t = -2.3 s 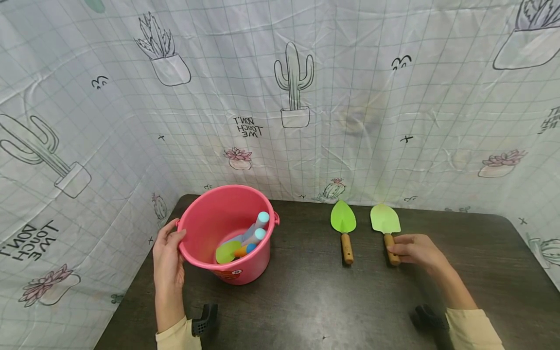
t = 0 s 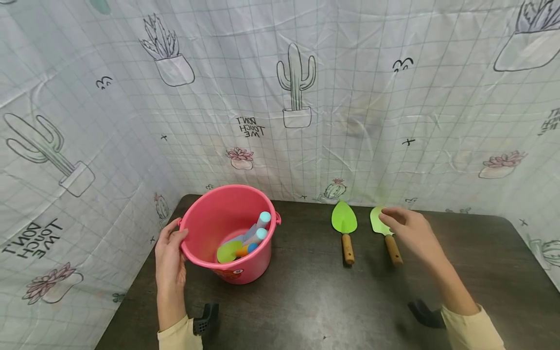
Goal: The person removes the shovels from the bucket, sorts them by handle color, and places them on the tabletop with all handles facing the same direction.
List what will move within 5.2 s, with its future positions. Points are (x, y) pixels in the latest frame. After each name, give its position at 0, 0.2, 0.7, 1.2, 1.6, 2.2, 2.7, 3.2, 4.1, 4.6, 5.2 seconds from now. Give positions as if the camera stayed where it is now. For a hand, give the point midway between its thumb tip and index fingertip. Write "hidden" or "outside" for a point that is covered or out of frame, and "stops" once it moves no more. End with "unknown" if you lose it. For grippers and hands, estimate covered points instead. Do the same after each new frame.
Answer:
right hand: (387, 211) (375, 202) (345, 192) (308, 198) (285, 206) (267, 219) (261, 224) (260, 226) (252, 230) (244, 241) (242, 250)

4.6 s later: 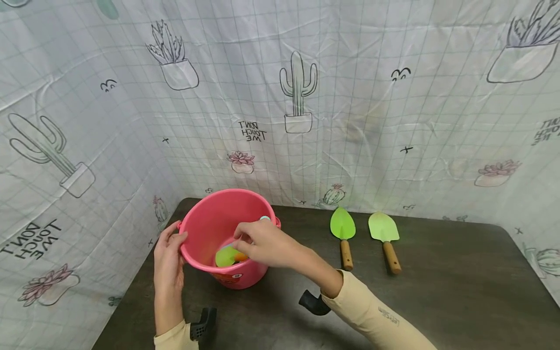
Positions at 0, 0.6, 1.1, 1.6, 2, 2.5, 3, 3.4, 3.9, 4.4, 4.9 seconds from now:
green shovel with yellow handle: (235, 256) (235, 256) (229, 256) (229, 257) (229, 258) (228, 259) (227, 260) (227, 260) (228, 263) (224, 260) (227, 250)
right hand: (244, 244) (242, 253) (243, 255) (241, 260) (239, 262) (238, 262) (236, 263) (237, 263) (244, 256) (238, 255) (241, 246)

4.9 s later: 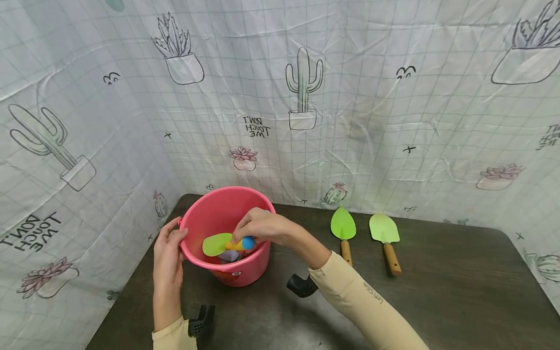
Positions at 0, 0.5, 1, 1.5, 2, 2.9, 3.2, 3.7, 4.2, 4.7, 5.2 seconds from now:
green shovel with yellow handle: (228, 245) (230, 233) (232, 228) (233, 226) (231, 219) (246, 203) (251, 198) (260, 194) (275, 189) (291, 187) (319, 190)
right hand: (243, 242) (247, 229) (253, 221) (254, 222) (255, 222) (265, 216) (272, 210) (282, 207) (295, 204) (310, 202) (336, 203)

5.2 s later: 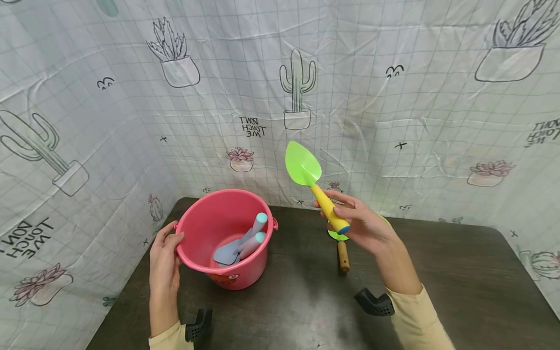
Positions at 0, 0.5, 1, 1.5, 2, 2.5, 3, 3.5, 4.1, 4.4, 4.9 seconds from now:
green shovel with yellow handle: (315, 188) (337, 188) (358, 194) (368, 198) (376, 200) (382, 204) (397, 206) (409, 209) (417, 212) (423, 212) (428, 214)
right hand: (332, 200) (355, 202) (375, 209) (385, 212) (393, 214) (400, 218) (413, 220) (425, 223) (433, 224) (438, 226) (443, 227)

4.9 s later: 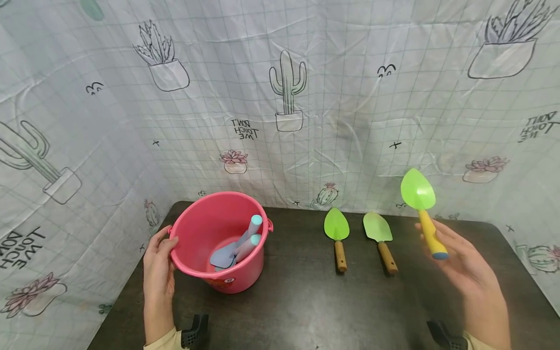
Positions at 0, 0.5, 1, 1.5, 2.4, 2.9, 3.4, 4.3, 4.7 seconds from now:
green shovel with yellow handle: (423, 213) (431, 221) (430, 228) (431, 233) (428, 244) stops
right hand: (437, 226) (440, 232) (439, 239) (440, 245) (438, 253) (439, 257) unknown

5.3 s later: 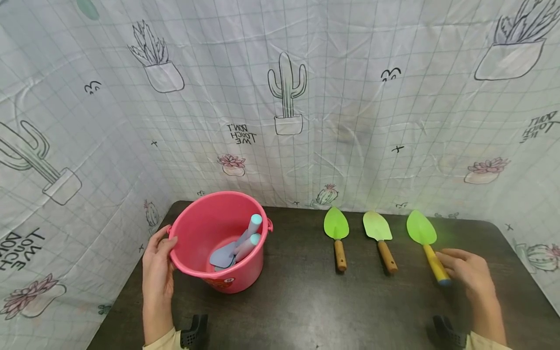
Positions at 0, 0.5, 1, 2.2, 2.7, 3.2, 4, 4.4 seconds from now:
right hand: (449, 249) (458, 238) (449, 220) (383, 199) (361, 197) (341, 196) (310, 205) (296, 207)

